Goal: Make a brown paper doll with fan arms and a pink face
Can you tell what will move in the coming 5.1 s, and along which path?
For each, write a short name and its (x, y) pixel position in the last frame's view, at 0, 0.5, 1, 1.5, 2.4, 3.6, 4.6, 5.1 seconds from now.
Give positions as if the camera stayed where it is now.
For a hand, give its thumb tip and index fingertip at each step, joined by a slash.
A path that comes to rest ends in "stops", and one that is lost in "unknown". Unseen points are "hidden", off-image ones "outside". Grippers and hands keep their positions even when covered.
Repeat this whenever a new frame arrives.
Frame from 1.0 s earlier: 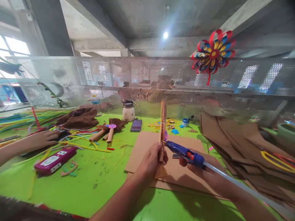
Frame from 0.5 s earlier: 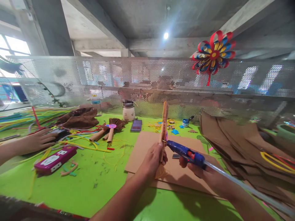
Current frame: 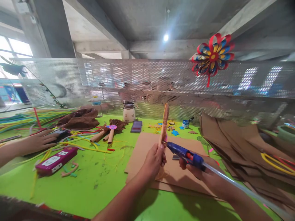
brown paper doll with pink face: (163, 133) (164, 134) (165, 134) (164, 134) hidden (165, 137) (163, 138) (174, 136)
right hand: (186, 166)/(183, 166) (185, 167)/(181, 166) (185, 167)/(182, 167) (186, 166)/(183, 168) (187, 165)/(186, 171) (187, 166)/(186, 171) (194, 164)/(188, 160) (178, 152)/(178, 136)

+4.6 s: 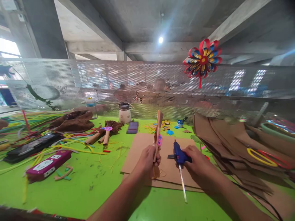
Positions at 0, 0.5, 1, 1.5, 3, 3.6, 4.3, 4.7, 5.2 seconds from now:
brown paper doll with pink face: (157, 138) (167, 136) (168, 140) (165, 140) (163, 138) (164, 137) (165, 136) (168, 138) (167, 138)
blue hot glue gun: (180, 155) (199, 163) stops
left hand: (157, 144)/(160, 150) (163, 150)/(165, 155) (164, 151)/(166, 157) (162, 150)/(163, 158) (162, 144)/(167, 149) (162, 145)/(166, 149) (162, 145)/(170, 150) (165, 147)/(173, 151) (163, 147)/(169, 149)
right hand: (187, 162)/(182, 158) (171, 150)/(172, 135) (171, 145)/(172, 146) (171, 154)/(166, 153) (164, 159)/(157, 150) (166, 163)/(160, 153) (170, 152)/(166, 152) (169, 154)/(166, 154) (168, 154)/(166, 155)

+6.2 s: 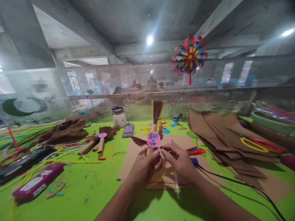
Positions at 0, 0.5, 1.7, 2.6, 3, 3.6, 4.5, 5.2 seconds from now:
brown paper doll with pink face: (154, 138) (159, 141) (147, 135) (152, 137) (152, 137) (151, 136) (150, 136) (162, 142)
blue hot glue gun: (193, 161) (193, 161) (176, 156) (184, 146) (183, 146) (182, 147) (177, 158) (178, 159)
left hand: (160, 152)/(157, 156) (165, 157)/(168, 165) (154, 144)/(152, 149) (155, 146)/(161, 151) (155, 147)/(160, 151) (154, 145)/(160, 150) (153, 146)/(159, 150) (164, 153)/(168, 161)
right hand: (163, 152)/(161, 152) (176, 140)/(171, 136) (188, 163)/(180, 158) (185, 150)/(181, 162) (185, 151)/(183, 164) (184, 151)/(184, 165) (184, 157)/(177, 152) (172, 142)/(171, 140)

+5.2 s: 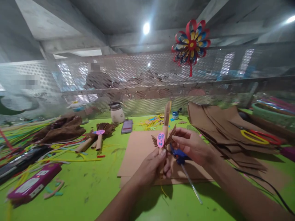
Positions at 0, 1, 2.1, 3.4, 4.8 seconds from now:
brown paper doll with pink face: (163, 138) (154, 137) (154, 138) (153, 135) (155, 134)
left hand: (165, 150)/(169, 158) (163, 150)/(164, 152) (166, 152)/(165, 151) (162, 151)/(158, 148) (162, 147)/(161, 144)
right hand: (174, 139)/(172, 136) (168, 153)/(161, 149) (167, 159)/(157, 150) (185, 136)/(180, 132) (159, 158)/(158, 162)

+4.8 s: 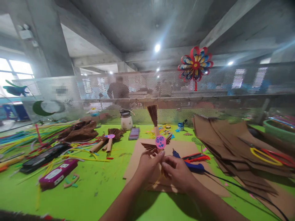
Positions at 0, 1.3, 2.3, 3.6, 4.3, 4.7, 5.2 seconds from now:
brown paper doll with pink face: (159, 141) (159, 135) (156, 136) (153, 136) (150, 134) (150, 134) (152, 136)
left hand: (165, 152)/(165, 150) (163, 141)/(162, 140) (159, 144)/(160, 143) (154, 141)/(155, 139) (153, 141)/(154, 139) (152, 141)/(154, 140) (156, 142)/(158, 143)
right hand: (161, 163)/(161, 167) (174, 152)/(172, 155) (168, 167)/(170, 171) (168, 174)/(171, 181) (175, 199)/(178, 204) (176, 195)/(178, 201) (172, 157)/(172, 161)

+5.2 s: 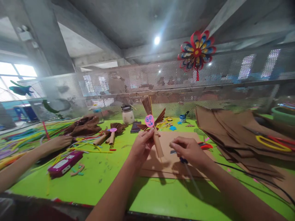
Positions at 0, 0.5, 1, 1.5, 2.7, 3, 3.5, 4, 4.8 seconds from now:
brown paper doll with pink face: (151, 125) (160, 127) (159, 126) (163, 126) (166, 124) (167, 125) (168, 124) (163, 128) (161, 129)
left hand: (154, 131)/(156, 131) (163, 135)/(165, 134) (162, 134)/(165, 133) (163, 134)/(167, 138) (165, 141)/(163, 144) (166, 144)/(165, 145) (168, 145)/(167, 149) (167, 136)/(167, 137) (165, 135)/(166, 139)
right hand: (171, 144)/(171, 149) (167, 147)/(167, 149) (164, 151)/(167, 156) (165, 152)/(168, 159) (168, 148)/(168, 154) (169, 149)/(169, 155) (169, 146)/(171, 152) (163, 155)/(167, 160) (162, 155)/(167, 162)

